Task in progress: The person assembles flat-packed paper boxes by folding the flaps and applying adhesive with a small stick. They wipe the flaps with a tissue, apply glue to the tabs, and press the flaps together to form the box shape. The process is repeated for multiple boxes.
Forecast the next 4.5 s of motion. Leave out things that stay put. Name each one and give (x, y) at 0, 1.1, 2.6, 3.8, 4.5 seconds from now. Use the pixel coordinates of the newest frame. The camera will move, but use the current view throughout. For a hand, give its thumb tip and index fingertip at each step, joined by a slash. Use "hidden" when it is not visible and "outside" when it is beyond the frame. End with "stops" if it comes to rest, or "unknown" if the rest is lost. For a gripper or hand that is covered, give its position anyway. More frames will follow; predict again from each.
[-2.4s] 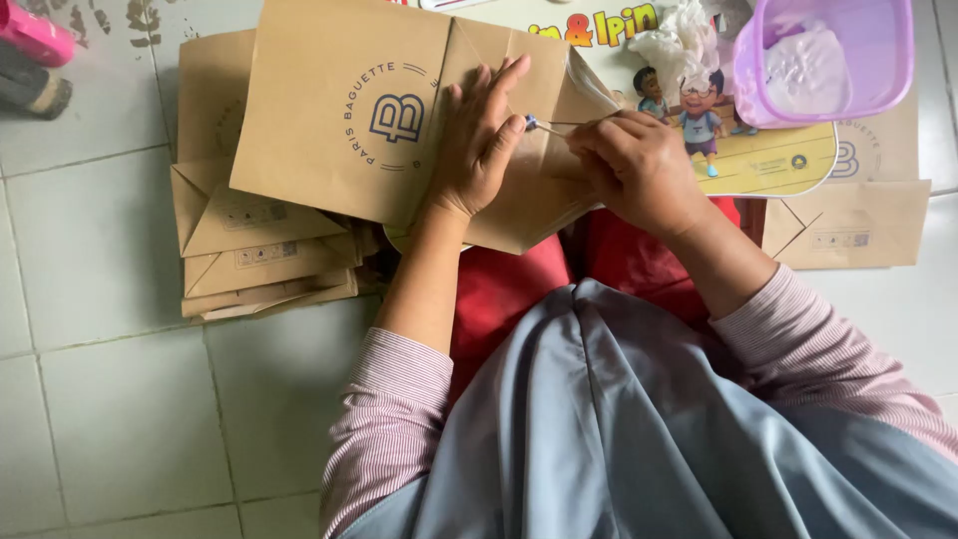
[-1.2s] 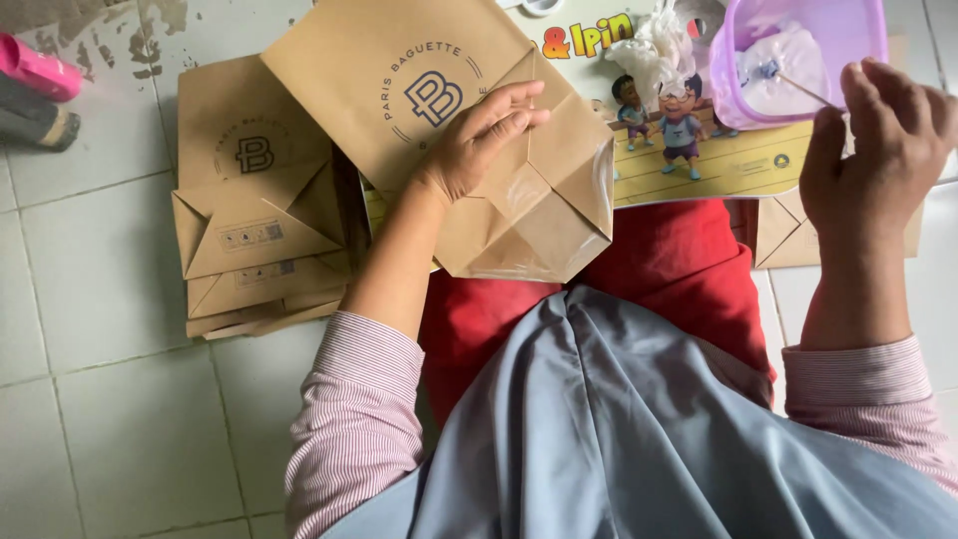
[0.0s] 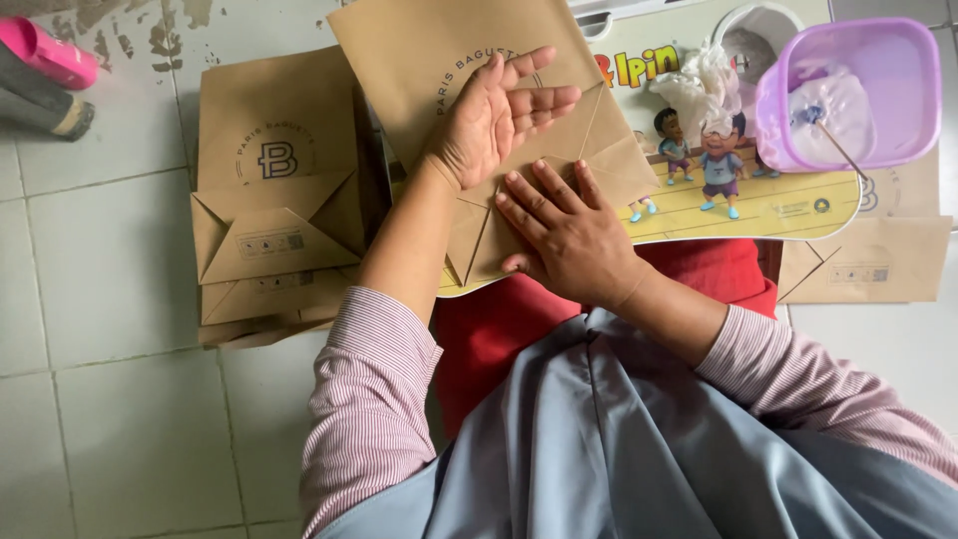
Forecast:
brown Paris Baguette paper bag: (486, 127) (493, 108) (493, 105) (489, 112) (489, 102)
crumpled white tissue: (699, 90) (699, 90) (624, 173) (494, 160) (689, 109)
left hand: (497, 57)/(555, 55) (535, 241)/(493, 177) (525, 222)/(495, 172) (441, 170)/(455, 124) (486, 192)/(477, 150)
right hand: (500, 263)/(496, 196) (609, 240)/(612, 183) (650, 186)/(633, 181) (502, 187)/(491, 169) (711, 137)/(689, 109)

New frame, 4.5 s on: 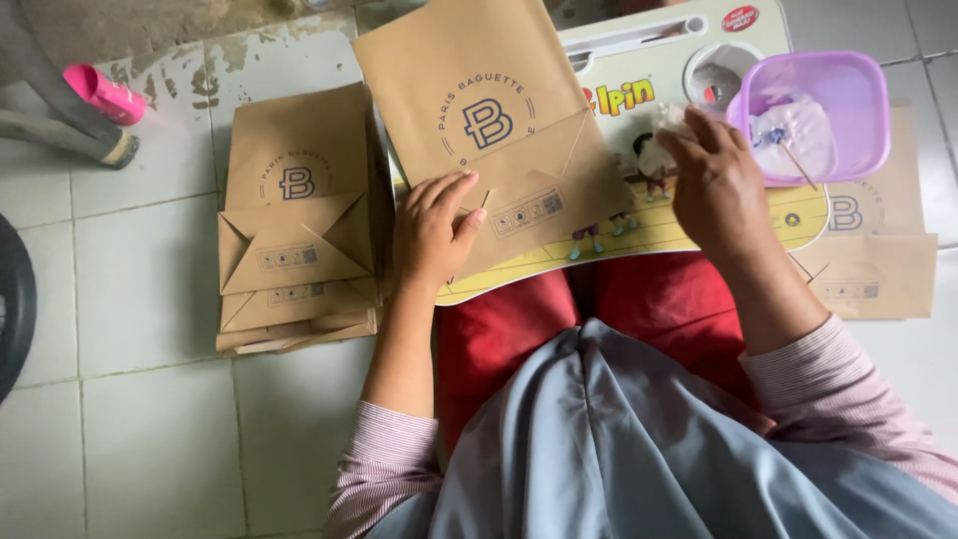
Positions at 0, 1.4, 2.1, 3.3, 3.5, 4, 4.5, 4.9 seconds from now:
brown Paris Baguette paper bag: (486, 132) (865, 101) outside (859, 204) (863, 203) (823, 244) stops
left hand: (485, 210)/(476, 173) (727, 384)/(770, 423) outside (799, 295)/(808, 246) (803, 295)/(824, 241) (512, 259)/(500, 225) (256, 279)/(214, 265) (279, 272)/(259, 270)
right hand: (685, 161)/(665, 137) outside outside (832, 217)/(863, 198) (864, 207)/(894, 186) (699, 301)/(734, 217) (349, 348)/(311, 294) (351, 316)/(353, 253)

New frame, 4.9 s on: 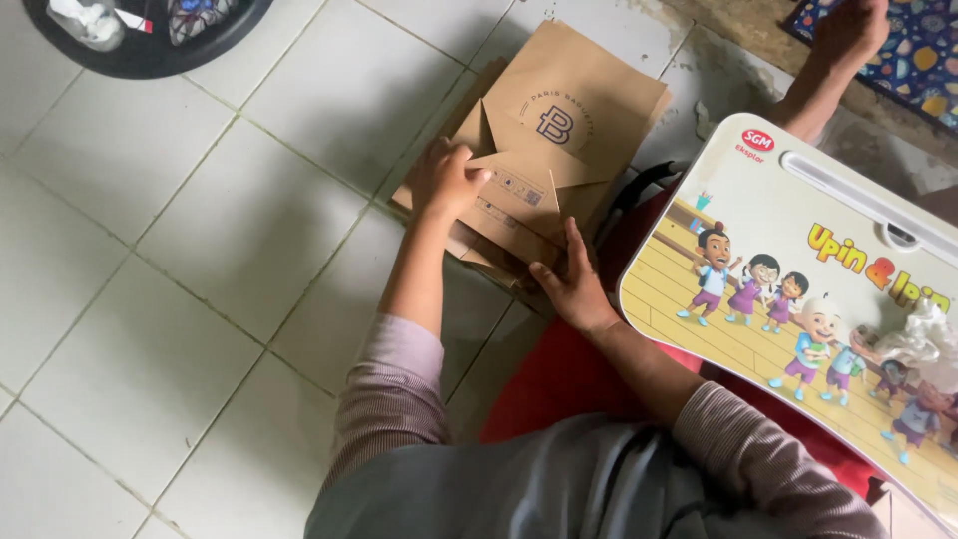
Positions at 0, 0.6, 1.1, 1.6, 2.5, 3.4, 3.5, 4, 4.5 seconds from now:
brown Paris Baguette paper bag: (546, 135) (620, 167) (807, 252) (781, 263) (775, 280) (781, 281) (780, 282) (778, 282) (771, 278)
left hand: (486, 175)/(469, 159) (593, 249)/(553, 249) (759, 369)/(732, 355) (756, 351)/(814, 257) (763, 363)/(814, 269) (778, 360)/(811, 281) (778, 359)/(810, 281) (786, 354)/(814, 288) (787, 348)/(808, 277)
right hand: (531, 263)/(570, 215) (724, 311)/(804, 255) (844, 403)/(887, 374) (822, 419)/(824, 399) (828, 372)/(853, 355) (824, 365)/(844, 349) (825, 364)/(845, 348) (823, 362)/(841, 343) (854, 376)/(839, 371)

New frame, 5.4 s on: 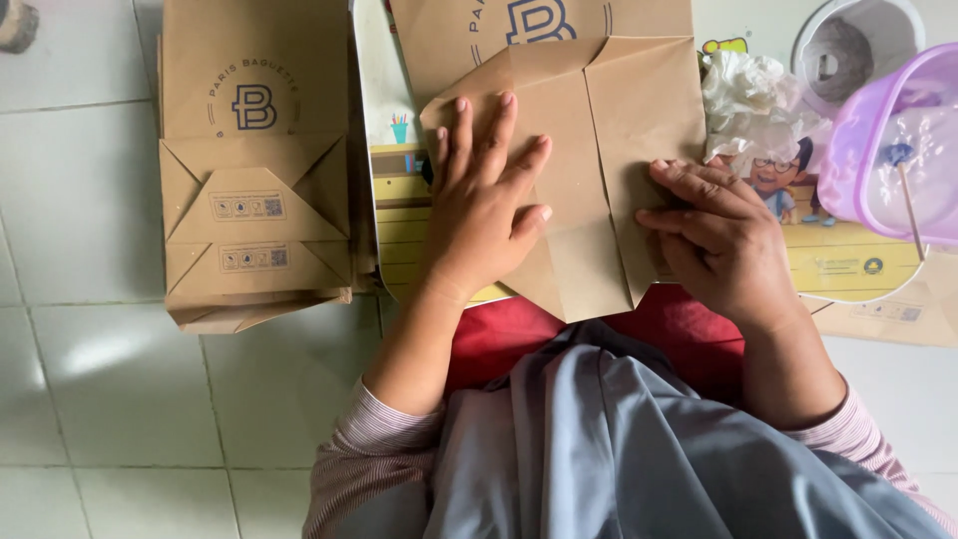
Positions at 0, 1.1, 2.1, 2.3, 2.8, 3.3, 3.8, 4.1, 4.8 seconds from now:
brown Paris Baguette paper bag: (557, 127) (550, 94) (557, 101) (557, 101) (554, 94) (554, 93) (555, 102) (558, 105) (558, 111)
left hand: (544, 212)/(548, 141) (507, 117)/(523, 87) (482, 98)/(501, 84) (484, 98)/(502, 85) (507, 99)/(502, 85) (529, 109)/(507, 89) (538, 110)/(510, 83) (583, 169)/(525, 80) (588, 179)/(551, 80)
right hand: (671, 221)/(642, 217) (611, 259)/(598, 216) (601, 257)/(596, 214) (602, 258)/(596, 212) (606, 255)/(597, 213) (606, 255)/(596, 213) (602, 254)/(596, 211) (602, 254)/(596, 208) (614, 242)/(602, 228)

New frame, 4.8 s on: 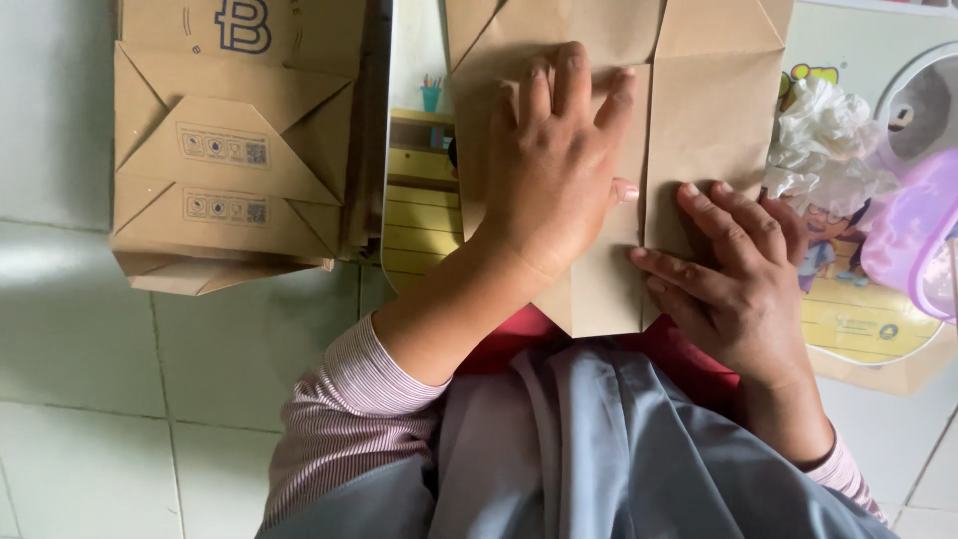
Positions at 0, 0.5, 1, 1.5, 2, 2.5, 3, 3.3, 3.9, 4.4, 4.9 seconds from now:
brown Paris Baguette paper bag: (617, 112) (602, 107) (614, 118) (608, 137) (615, 89) (617, 72) (611, 82) (609, 95) (589, 104) (587, 104) (603, 99)
small glue stick with blue tip: (956, 284) (956, 284) (956, 284) (956, 284) (956, 284) outside outside (917, 288) (546, 185) (595, 159) (762, 228)
left hand: (628, 193)/(620, 76) (560, 160)/(566, 108) (537, 179)/(517, 185) (488, 171)/(533, 151) (491, 160)/(540, 103) (494, 163)/(536, 88) (491, 168)/(528, 96) (492, 158)/(522, 95) (494, 168)/(518, 90) (492, 169)/(524, 95) (499, 162)/(525, 95)
right hand: (647, 270)/(639, 254) (648, 275)/(631, 255) (648, 279)/(635, 256) (637, 270)/(632, 247) (744, 323)/(763, 312) outside outside outside/(926, 330) (567, 211)/(556, 206) (631, 180)/(614, 176) (866, 294)/(824, 259)

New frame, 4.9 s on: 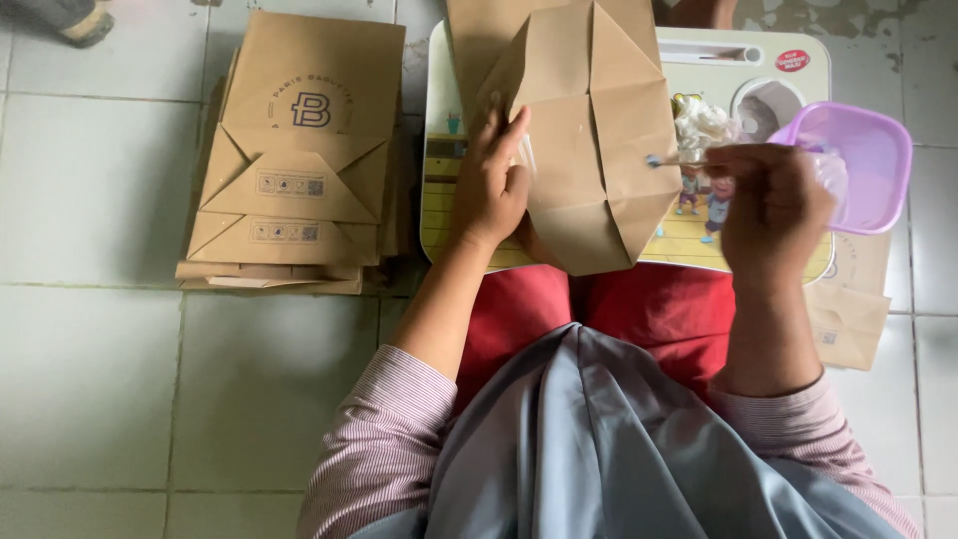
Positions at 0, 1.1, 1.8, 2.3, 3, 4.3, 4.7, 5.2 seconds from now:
brown Paris Baguette paper bag: (572, 108) (570, 92) (561, 105) (557, 106) (561, 105) (499, 136) (497, 140) (484, 147)
small glue stick with blue tip: (686, 163) (873, 178) (596, 164) (585, 120) (575, 139) (869, 192) (756, 153) (584, 131)
left hand: (508, 161)/(524, 109) (507, 160)/(527, 105) (517, 163)/(527, 109) (521, 163)/(529, 112) (520, 167)/(532, 109) (529, 218)/(523, 115) (529, 222)/(548, 83) (521, 202)/(536, 89)
right hand: (755, 179)/(722, 158) (948, 186)/(940, 185) (605, 166)/(602, 167) (597, 126)/(591, 132) (586, 169)/(581, 169) (898, 199)/(891, 199) (845, 178)/(846, 170) (607, 127)/(590, 135)

